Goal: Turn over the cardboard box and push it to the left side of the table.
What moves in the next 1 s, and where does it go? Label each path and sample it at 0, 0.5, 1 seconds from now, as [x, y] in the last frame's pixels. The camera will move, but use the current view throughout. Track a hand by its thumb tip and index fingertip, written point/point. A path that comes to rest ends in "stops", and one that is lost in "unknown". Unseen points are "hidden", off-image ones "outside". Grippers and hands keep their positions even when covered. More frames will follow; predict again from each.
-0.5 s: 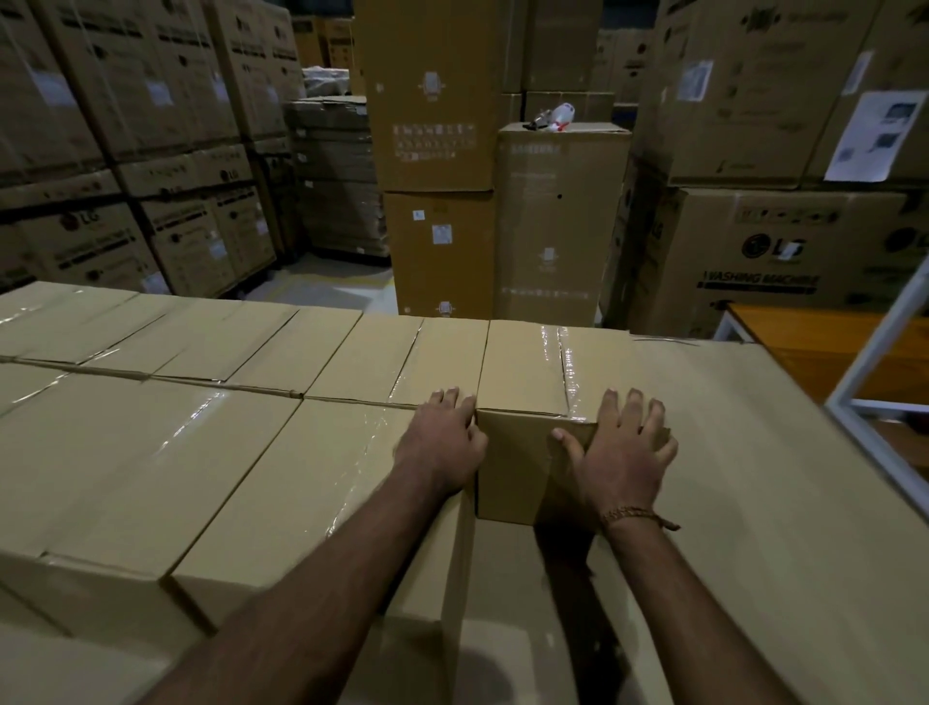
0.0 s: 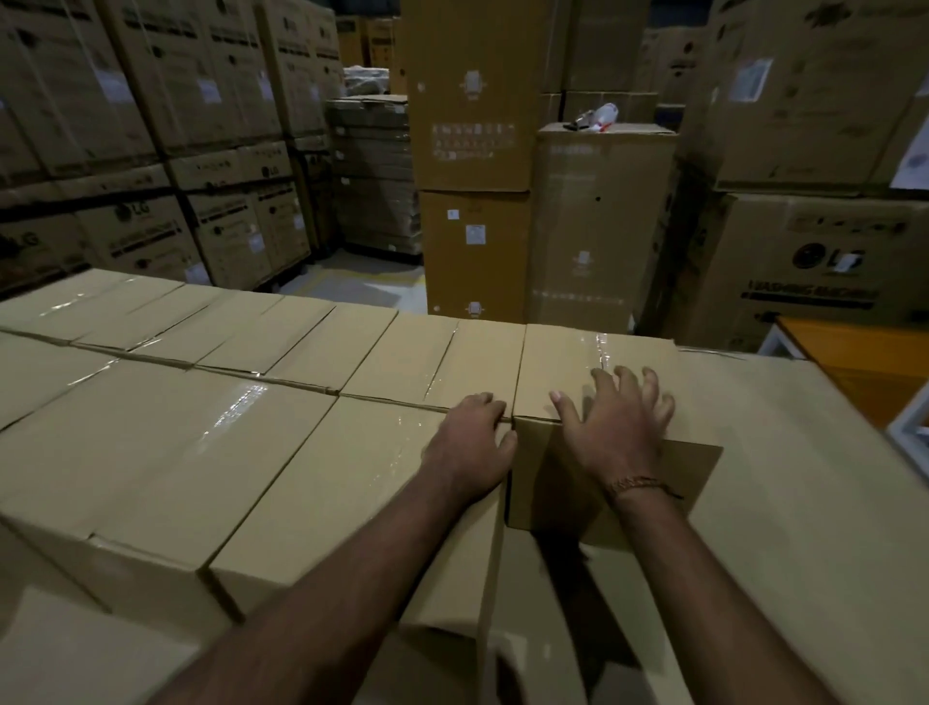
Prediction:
plain taped cardboard box: [380, 506] [395, 517] [399, 514]
left hand: [511, 431]/[504, 404] [466, 343]/[465, 332] [472, 360]/[469, 350]
right hand: [557, 391]/[595, 377] [443, 418]/[485, 395] [457, 409]/[485, 401]

